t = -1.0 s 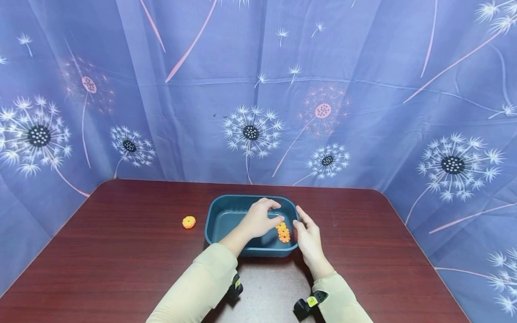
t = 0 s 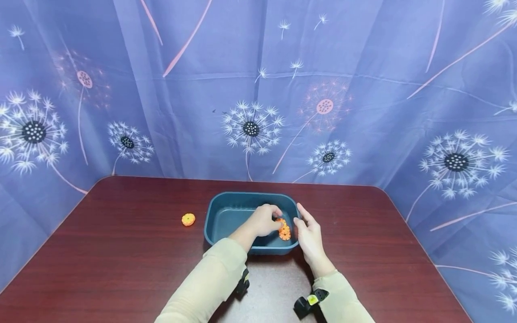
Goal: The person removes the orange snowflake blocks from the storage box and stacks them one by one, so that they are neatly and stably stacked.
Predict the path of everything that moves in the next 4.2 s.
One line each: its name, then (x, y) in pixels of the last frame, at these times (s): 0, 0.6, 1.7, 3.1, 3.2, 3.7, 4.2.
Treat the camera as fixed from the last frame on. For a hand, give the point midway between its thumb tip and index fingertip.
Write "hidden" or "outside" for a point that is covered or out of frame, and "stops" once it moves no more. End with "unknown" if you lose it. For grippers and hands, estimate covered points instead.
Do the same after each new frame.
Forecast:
orange snowflake block: (281, 223) (279, 223) hidden (274, 230) (276, 228) (277, 220) (269, 218)
left hand: (285, 221) (284, 223) (281, 225) (276, 231) (277, 229) (280, 221) (275, 219)

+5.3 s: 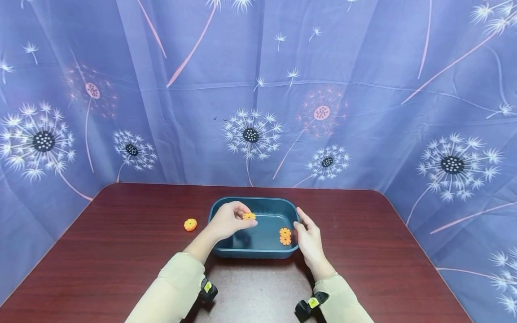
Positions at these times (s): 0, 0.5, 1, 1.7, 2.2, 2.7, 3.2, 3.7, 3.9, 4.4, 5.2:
orange snowflake block: (250, 216) (238, 213) (229, 210) (213, 210) (202, 208) (192, 212) (189, 217) (190, 221) stops
left hand: (256, 219) (244, 216) (236, 215) (220, 212) (207, 208) (197, 212) (193, 217) (195, 220) stops

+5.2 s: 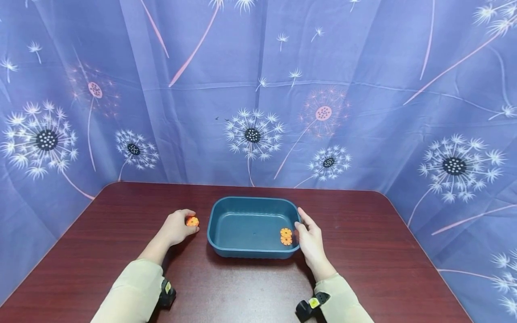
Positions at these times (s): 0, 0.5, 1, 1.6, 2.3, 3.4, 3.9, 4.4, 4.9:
left hand: (199, 221) (198, 222) (199, 214) (217, 204) (238, 207) (275, 223) (285, 223) (291, 226) (290, 231)

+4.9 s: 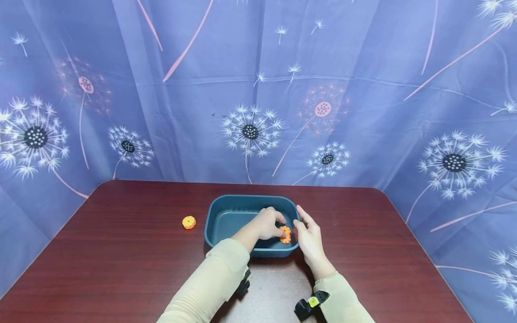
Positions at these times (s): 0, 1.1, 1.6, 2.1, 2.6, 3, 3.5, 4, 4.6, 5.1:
orange snowflake block: (285, 231) (284, 231) (284, 230) (284, 226) (278, 226) (273, 226) (261, 221) (251, 217) (232, 213) (215, 211)
left hand: (289, 229) (287, 233) (286, 231) (287, 228) (281, 228) (276, 229) (264, 223) (255, 217) (235, 213) (217, 213)

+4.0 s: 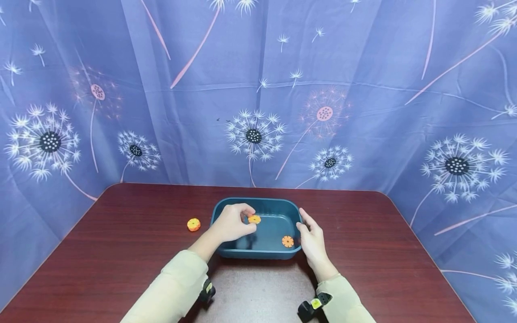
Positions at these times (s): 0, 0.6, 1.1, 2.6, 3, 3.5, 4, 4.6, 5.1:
orange snowflake block: (254, 219) (235, 214) (219, 213) (193, 221) stops
left hand: (258, 219) (238, 215) (221, 214) (195, 221) (195, 222) (196, 221) (207, 212) (230, 212) (245, 215)

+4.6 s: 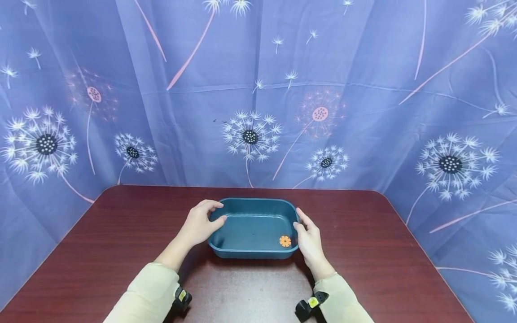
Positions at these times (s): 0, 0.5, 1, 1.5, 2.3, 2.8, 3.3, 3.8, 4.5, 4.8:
orange snowflake block: (285, 241) (285, 241) (285, 241) (285, 241) (285, 241) (285, 241) (285, 241) (285, 241) (283, 234) (280, 228)
left hand: (227, 212) (243, 215) (262, 224) (274, 228) (288, 233) (287, 237) (288, 241) (288, 241) (284, 231) (283, 225)

